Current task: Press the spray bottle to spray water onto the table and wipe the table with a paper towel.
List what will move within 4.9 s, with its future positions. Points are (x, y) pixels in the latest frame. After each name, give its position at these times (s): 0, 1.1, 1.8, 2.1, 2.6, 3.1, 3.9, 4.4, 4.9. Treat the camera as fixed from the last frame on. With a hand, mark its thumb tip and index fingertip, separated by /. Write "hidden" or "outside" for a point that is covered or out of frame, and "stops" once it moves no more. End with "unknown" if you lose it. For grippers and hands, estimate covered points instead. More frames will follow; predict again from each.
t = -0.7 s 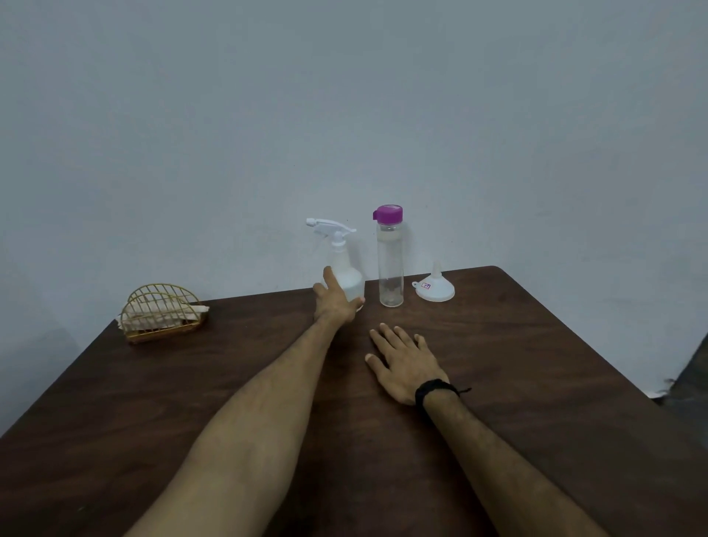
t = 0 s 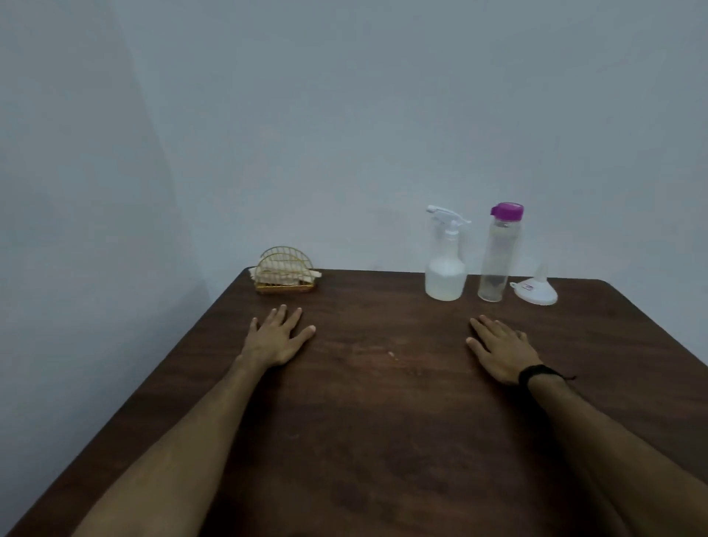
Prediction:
white paper towel: hidden (310, 260) (431, 283) (460, 343) (449, 362) (426, 352) (405, 375) (421, 364) (397, 358)
left hand: (313, 325)/(299, 307) (305, 323)/(290, 305) (306, 325)/(288, 310) (307, 326)/(289, 310) (330, 336)/(321, 317) (337, 339)/(326, 318) stops
right hand: (468, 339)/(473, 319) (317, 260)/(320, 263) (436, 248)/(444, 246) (444, 314)/(451, 314) (429, 336)/(430, 329) (436, 348)/(429, 347) (388, 361)/(380, 358) (424, 359)/(413, 352) (397, 362)/(388, 348)

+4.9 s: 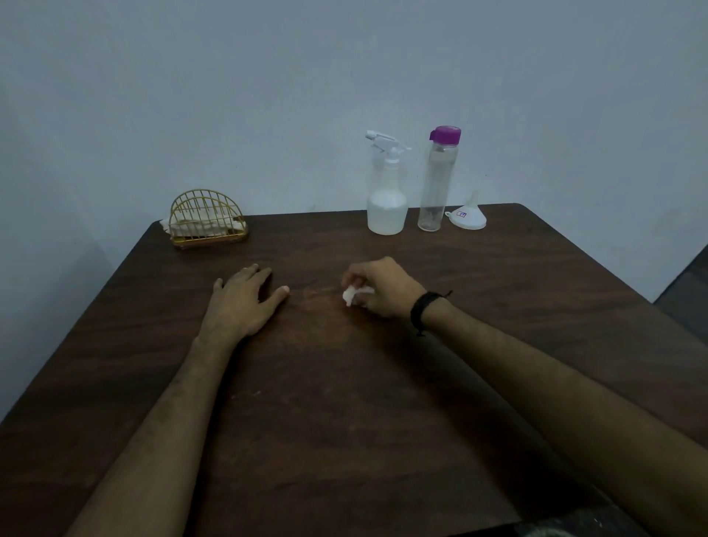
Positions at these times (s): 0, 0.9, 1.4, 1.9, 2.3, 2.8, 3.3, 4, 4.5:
white paper towel: (353, 295) (353, 298) (389, 282) (362, 296) (347, 312) (336, 286) (404, 264) (364, 330) (576, 387)
left hand: (285, 286)/(269, 266) (285, 285)/(268, 266) (285, 286)/(268, 266) (285, 286)/(268, 266) (286, 286)/(268, 266) (285, 285)/(268, 265) (285, 286)/(268, 266) (332, 311)/(308, 288) (536, 399)/(482, 352)
right hand: (354, 299)/(342, 286) (353, 296)/(347, 293) (400, 282)/(387, 283) (379, 287)/(363, 288) (346, 312)/(346, 311) (340, 285)/(333, 280) (403, 266)/(400, 266) (370, 330)/(360, 320) (579, 378)/(575, 368)

